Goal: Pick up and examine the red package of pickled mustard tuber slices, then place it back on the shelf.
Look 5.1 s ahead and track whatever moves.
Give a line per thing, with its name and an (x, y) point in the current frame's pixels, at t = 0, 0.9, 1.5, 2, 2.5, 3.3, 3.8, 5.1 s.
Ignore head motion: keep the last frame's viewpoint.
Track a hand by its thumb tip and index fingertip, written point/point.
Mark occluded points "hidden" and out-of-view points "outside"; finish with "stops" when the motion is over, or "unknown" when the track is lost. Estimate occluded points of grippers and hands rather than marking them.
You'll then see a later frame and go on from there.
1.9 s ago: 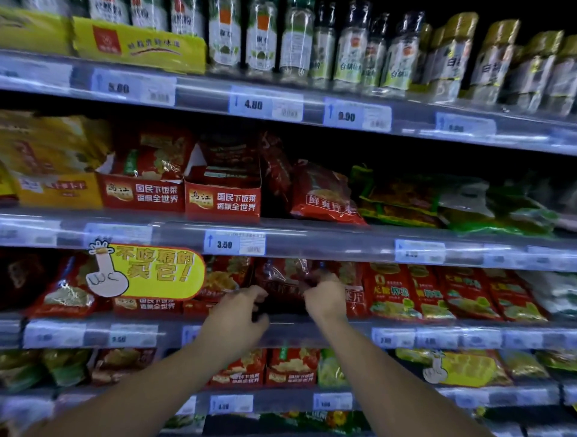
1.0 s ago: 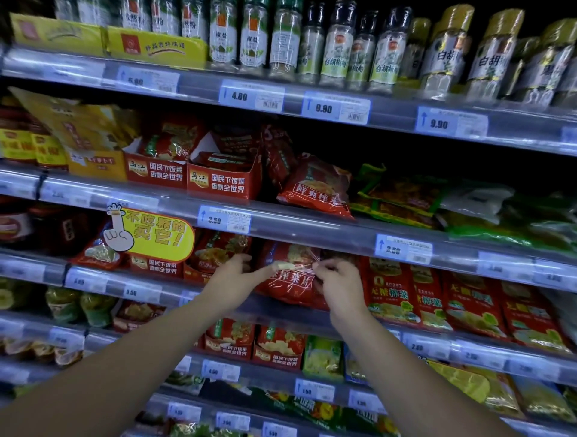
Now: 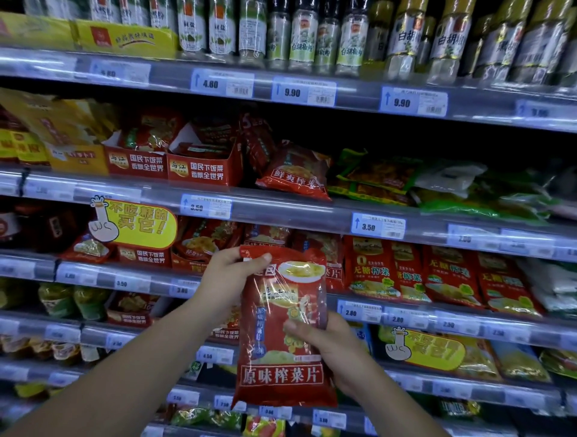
red package of pickled mustard tuber slices: (284, 326) (265, 278) (259, 254) stops
red package of pickled mustard tuber slices: (326, 259) (326, 259) (326, 259) (326, 259) (326, 259) (329, 259) (361, 274) (358, 350)
left hand: (271, 257)/(270, 262) (264, 282)/(263, 278) (254, 267)/(233, 240) (259, 263)/(238, 234) (254, 273)/(260, 251) (295, 265)/(296, 255) (357, 285)/(354, 274) (326, 274)/(333, 294)
right hand: (284, 327)/(284, 318) (267, 284)/(277, 272) (265, 259)/(286, 248) (271, 259)/(287, 251) (328, 266)/(346, 259) (346, 257)/(350, 258) (377, 275)/(381, 275) (374, 365)/(379, 321)

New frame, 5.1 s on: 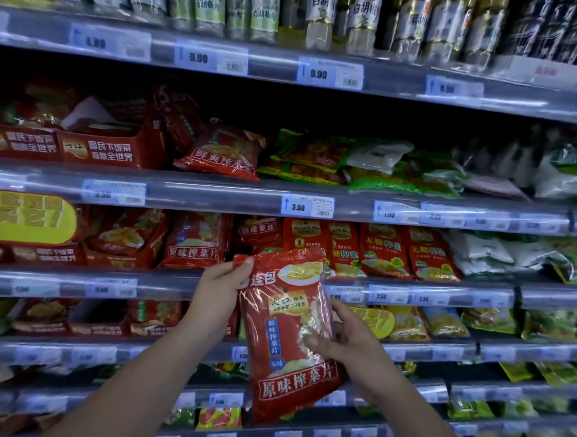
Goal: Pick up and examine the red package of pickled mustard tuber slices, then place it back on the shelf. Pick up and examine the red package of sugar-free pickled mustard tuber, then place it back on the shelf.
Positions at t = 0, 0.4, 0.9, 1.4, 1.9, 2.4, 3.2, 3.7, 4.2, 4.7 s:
red package of pickled mustard tuber slices: (288, 332) (276, 318) (271, 257) (259, 246) (266, 247) (260, 247) stops
red package of sugar-free pickled mustard tuber: (307, 236) (307, 236) (307, 236) (307, 236) (307, 236) (334, 245) (405, 292) (380, 315) (363, 281) (328, 249)
left hand: (254, 258)/(262, 277) (224, 251)/(240, 264) (266, 265)/(240, 239) (261, 259)/(241, 219) (269, 263)/(268, 244) (290, 262)/(287, 246) (379, 285)/(372, 275) (336, 270)/(340, 277) (344, 284)/(340, 276) (318, 275)/(325, 253)
right hand: (303, 344)/(313, 300) (296, 324)/(303, 288) (279, 272)/(297, 245) (262, 244)/(280, 228) (323, 244)/(337, 234) (336, 243)/(340, 236) (394, 295)/(387, 281) (378, 313)/(368, 293) (368, 284)/(364, 267) (333, 250)/(343, 231)

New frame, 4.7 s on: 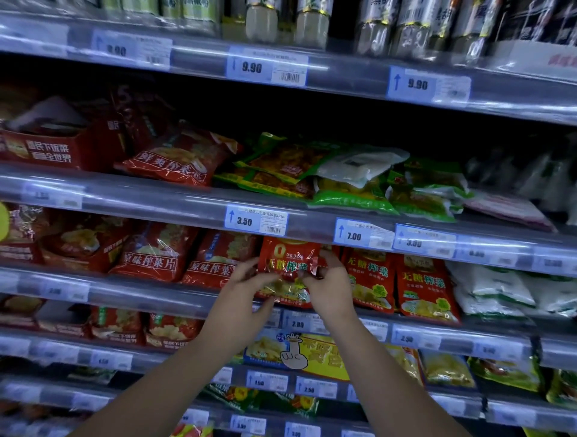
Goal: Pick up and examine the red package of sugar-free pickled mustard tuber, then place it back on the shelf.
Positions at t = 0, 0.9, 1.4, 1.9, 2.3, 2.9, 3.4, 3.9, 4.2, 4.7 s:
red package of sugar-free pickled mustard tuber: (369, 279) (359, 275) (362, 280) (379, 280) (384, 320) (381, 386) (396, 329) (377, 280) (366, 280) (386, 277)
left hand: (273, 299)/(283, 274) (275, 311)/(280, 293) (319, 306)/(322, 294) (353, 283)/(332, 262) (381, 334)/(377, 315) (342, 309)/(343, 321) (386, 333)/(377, 314) (362, 300)/(357, 251) (349, 295)/(345, 267) (397, 288)/(395, 267)
right hand: (299, 270)/(316, 249) (368, 269)/(364, 266) (370, 292)/(394, 288) (389, 284)/(401, 275) (395, 321)/(389, 303) (397, 381)/(388, 352) (410, 334)/(409, 310) (384, 284)/(395, 264) (371, 287)/(383, 272) (436, 292)/(444, 282)

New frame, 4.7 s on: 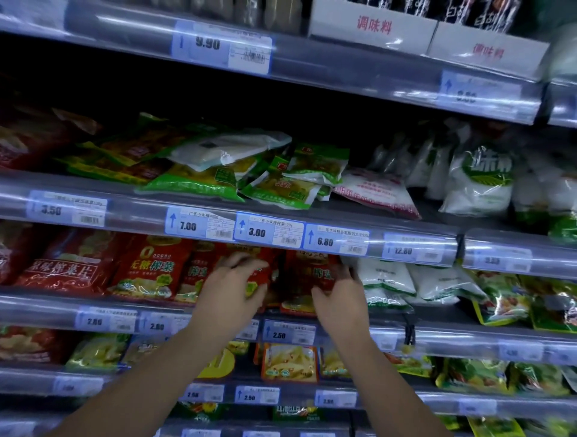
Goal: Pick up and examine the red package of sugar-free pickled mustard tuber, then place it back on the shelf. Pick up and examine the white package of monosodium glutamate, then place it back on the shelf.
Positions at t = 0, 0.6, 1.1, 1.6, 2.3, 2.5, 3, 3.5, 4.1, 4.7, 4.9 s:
red package of sugar-free pickled mustard tuber: (248, 270) (236, 271) stops
red package of sugar-free pickled mustard tuber: (308, 281) (310, 284) (304, 284) (318, 333) outside outside (325, 417) (303, 287) (307, 282) stops
left hand: (265, 282)/(267, 260) (294, 293)/(285, 266) (276, 281)/(269, 261) (308, 337)/(305, 322) (232, 401)/(255, 402) (229, 382)/(247, 380) (263, 324)/(281, 348) (292, 316)/(276, 275) (288, 300)/(283, 267) (366, 280)/(339, 263) (356, 293)/(338, 270)
right hand: (313, 285)/(328, 273) (328, 290)/(336, 281) (315, 274)/(323, 267) (329, 333)/(322, 309) outside/(291, 408) outside/(278, 409) (339, 393)/(323, 365) (325, 315)/(330, 291) (334, 303)/(335, 292) (425, 305)/(422, 302) (428, 316)/(423, 312)

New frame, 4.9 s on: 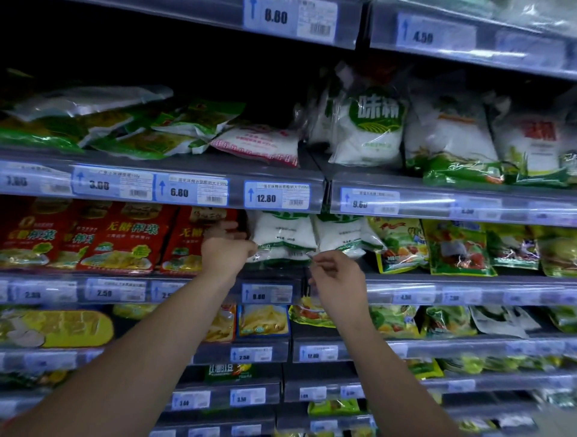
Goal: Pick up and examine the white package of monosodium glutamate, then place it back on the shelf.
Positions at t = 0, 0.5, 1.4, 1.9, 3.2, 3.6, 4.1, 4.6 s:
white and green MSG package: (282, 233) (265, 259) (277, 347) (319, 347) (277, 253) (271, 236) stops
left hand: (254, 250)/(239, 230) (222, 298)/(236, 261) (256, 376)/(258, 321) (296, 279)/(300, 277) (270, 280)/(256, 245) (262, 257)/(240, 220) (261, 269)/(237, 235) (340, 250)/(327, 229)
right hand: (317, 267)/(313, 263) (287, 266)/(291, 286) (291, 344)/(284, 318) (326, 340)/(316, 317) (288, 273)/(295, 250) (283, 246)/(294, 226) (298, 257)/(306, 233) (364, 247)/(371, 236)

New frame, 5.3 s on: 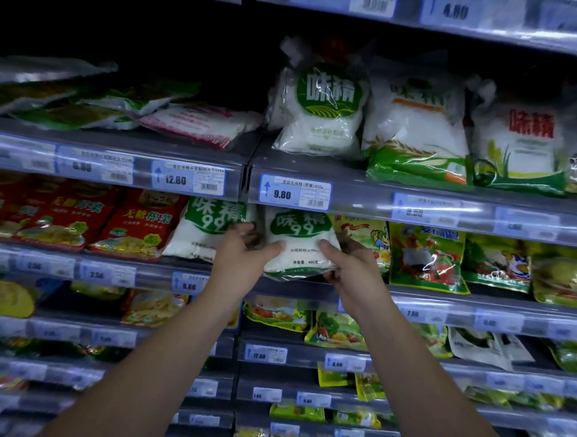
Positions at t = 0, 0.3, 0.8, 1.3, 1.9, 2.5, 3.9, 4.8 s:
white and green MSG package: (299, 241) (288, 257) (272, 316) (264, 366) (360, 379) (352, 372) (290, 239) (299, 243)
left hand: (285, 241)/(260, 227) (284, 263)/(283, 254) (259, 322)/(262, 288) (260, 349)/(259, 329) (316, 302)/(313, 283) (283, 265)/(303, 268) (278, 263)/(255, 232) (422, 267)/(403, 244)
right hand: (318, 243)/(319, 234) (306, 264)/(312, 253) (295, 290)/(286, 282) (308, 315)/(294, 303) (382, 316)/(359, 304) (372, 302)/(350, 299) (307, 261)/(316, 239) (441, 260)/(463, 269)

